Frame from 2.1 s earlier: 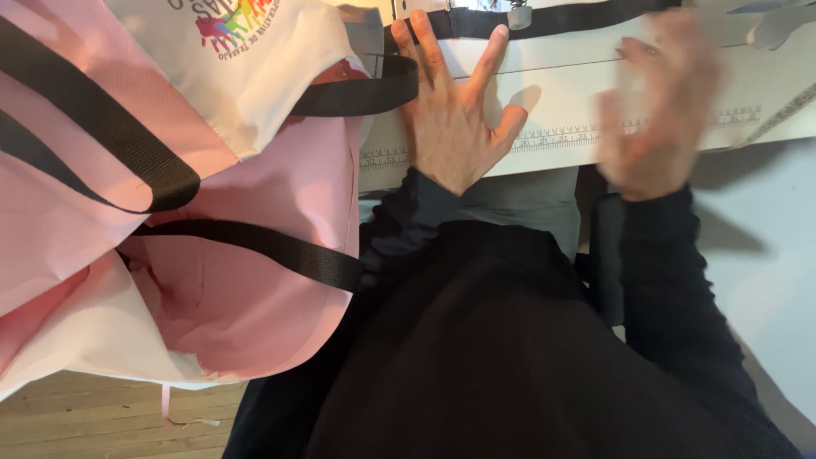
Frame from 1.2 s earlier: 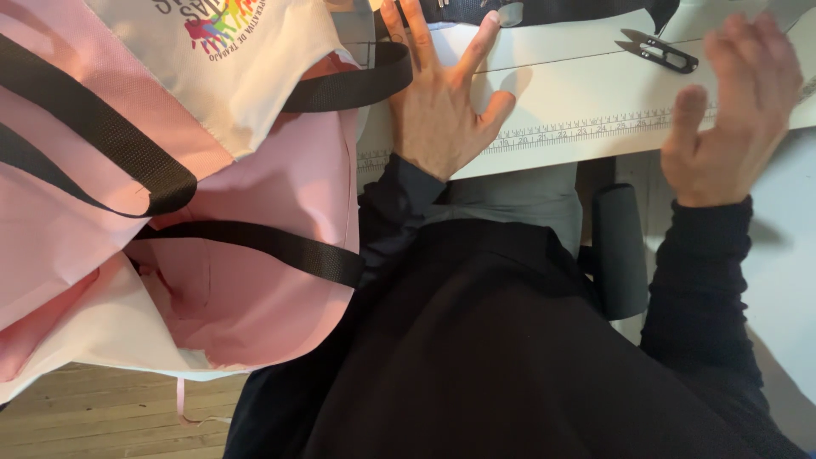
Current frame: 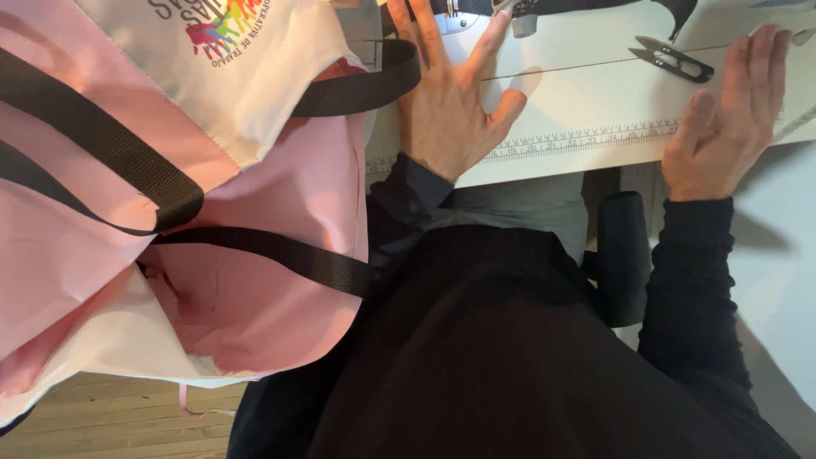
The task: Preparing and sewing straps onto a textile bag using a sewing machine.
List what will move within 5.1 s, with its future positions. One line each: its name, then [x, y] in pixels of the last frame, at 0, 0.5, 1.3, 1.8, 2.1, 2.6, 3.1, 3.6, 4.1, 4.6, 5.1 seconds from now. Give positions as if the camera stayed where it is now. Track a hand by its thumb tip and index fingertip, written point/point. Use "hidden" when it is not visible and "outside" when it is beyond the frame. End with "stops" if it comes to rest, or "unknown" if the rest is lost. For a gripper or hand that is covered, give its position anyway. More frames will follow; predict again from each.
black webbing strap: [558, 5] [559, 12] [558, 13] [674, 16] [679, 15] [562, 13] [568, 12] [559, 9] [561, 15] [562, 17] [676, 24]
white sewing machine reverse lever: [762, 31] [762, 27] [785, 26] [770, 29] [761, 30] [764, 29] [765, 29] [766, 29] [768, 28] hidden hidden
left hand: [511, 87]/[500, 11] [514, 97]/[503, 19] [510, 91]/[503, 14] [518, 79]/[505, 1] [520, 82]/[508, 5] [520, 96]/[508, 18] [522, 92]/[512, 13] [524, 84]/[507, 6] [521, 96]/[512, 17] [524, 98]/[515, 23] [526, 86]/[507, 14]
right hand: [699, 90]/[738, 39] [704, 87]/[739, 36] [692, 100]/[768, 39] [695, 97]/[756, 39] [701, 89]/[738, 39] [703, 94]/[743, 38] [697, 105]/[777, 38] [693, 96]/[743, 41] [697, 96]/[742, 40] [687, 104]/[774, 36] [690, 104]/[773, 36]

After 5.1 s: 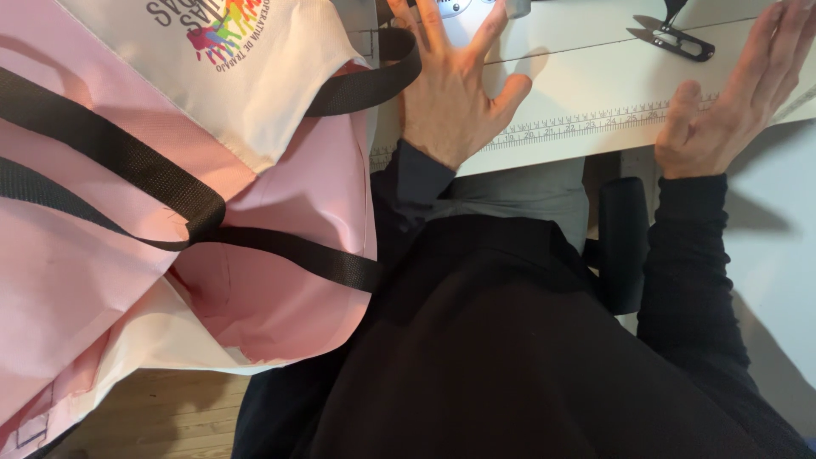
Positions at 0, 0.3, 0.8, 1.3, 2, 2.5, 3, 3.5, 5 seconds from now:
black webbing strap: [673, 6] [675, 8] [559, 5] [556, 8] [665, 39] [561, 16] [553, 14] [549, 20] [691, 96]
left hand: [521, 74]/[499, 1] [522, 71]/outside [523, 91]/[512, 9] [522, 90]/[510, 9] [521, 84]/[502, 9] [520, 84]/[498, 9] [508, 97]/[501, 14] [503, 96]/[499, 17] [481, 99]/[458, 33]
right hand: [687, 87]/[772, 14] [692, 78]/[742, 19] [696, 78]/[746, 17] [689, 89]/[764, 17] [682, 109]/[757, 42] [687, 90]/[728, 41] [691, 79]/[732, 22] [681, 92]/[751, 27] [508, 99]/[544, 56]

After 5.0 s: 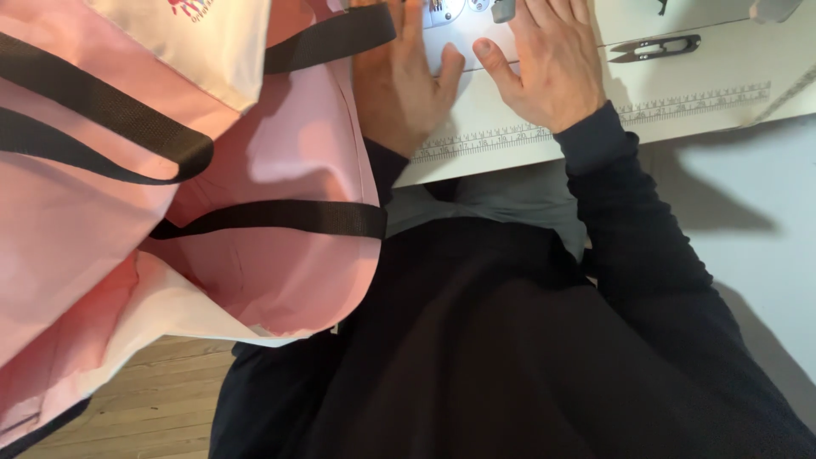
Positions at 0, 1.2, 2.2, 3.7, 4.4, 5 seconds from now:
black webbing strap: [663, 5] outside outside outside outside outside
white sewing machine reverse lever: [771, 10] [735, 2] outside outside outside [742, 2]
left hand: [455, 51]/outside [488, 59]/outside [491, 67]/outside [455, 68]/outside [441, 64]/outside [443, 70]/outside
right hand: [482, 45]/[512, 2] [719, 53]/[734, 16] [713, 30]/outside [530, 32]/outside [668, 62]/[734, 5] [683, 57]/[711, 17]

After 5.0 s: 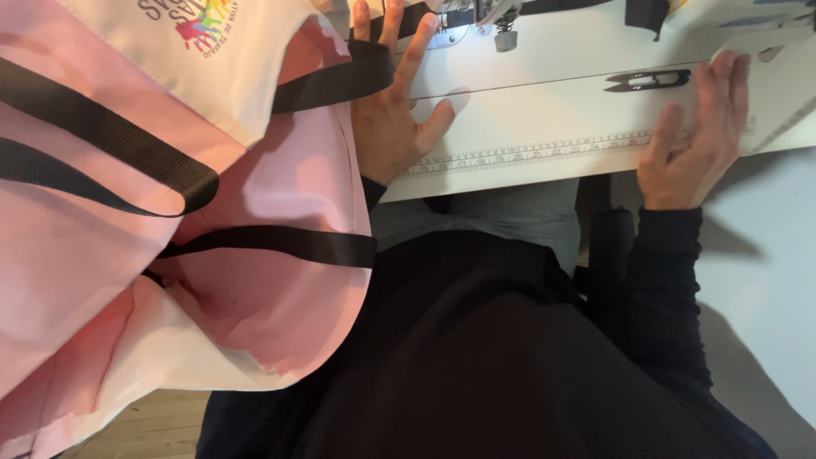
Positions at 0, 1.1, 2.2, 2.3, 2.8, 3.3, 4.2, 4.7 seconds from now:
black webbing strap: [538, 5] [646, 25] [538, 20] [537, 20] [542, 19] [540, 26] stops
white sewing machine reverse lever: [727, 55] [749, 50] [751, 51] [751, 53] [732, 55] [757, 47] [731, 60] [753, 55]
right hand: [672, 101]/[698, 65] [667, 113]/[719, 64] [668, 117]/[723, 65] [668, 119]/[719, 68] [675, 107]/[689, 89] [676, 114]/[710, 76] [674, 115]/[685, 104] [674, 126]/[695, 99]

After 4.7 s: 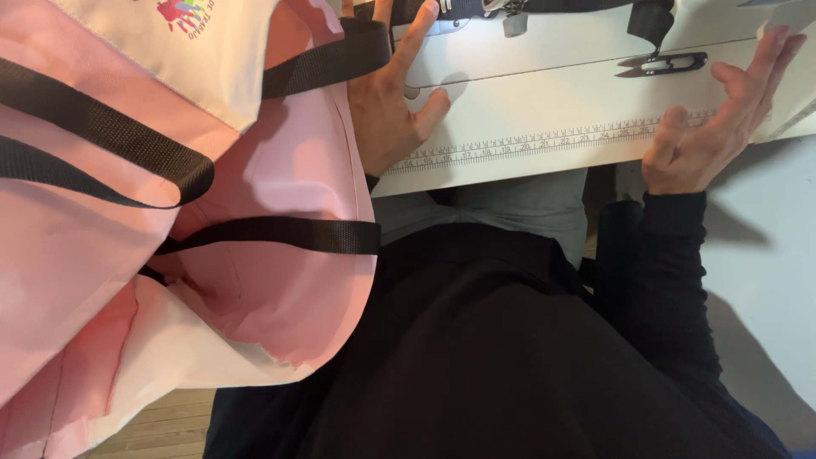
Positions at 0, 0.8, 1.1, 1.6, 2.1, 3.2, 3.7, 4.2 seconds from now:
black webbing strap: [542, 5] [542, 15] [538, 20] [649, 24] [496, 9] outside [538, 28] [469, 78]
black thread snips: [663, 65] [663, 65] [663, 65] [663, 65] [663, 65] [663, 65] [681, 108] [494, 36]
white sewing machine reverse lever: [774, 28] [743, 38] [770, 31] [769, 33] [751, 34] [773, 25] stops
left hand: [437, 93]/[432, 8] [428, 103]/[433, 22] [429, 107]/[436, 27] [433, 90]/[430, 4] [431, 97]/[437, 13] [422, 118]/[431, 41] [430, 65]/[405, 45] [424, 71]/[417, 70]
right hand: [686, 107]/[710, 78] [678, 100]/[693, 93] [682, 103]/[699, 86] [676, 107]/[703, 82] [687, 96]/[698, 90] [719, 9]/outside [670, 111]/[685, 103] [480, 42]/[494, 53]

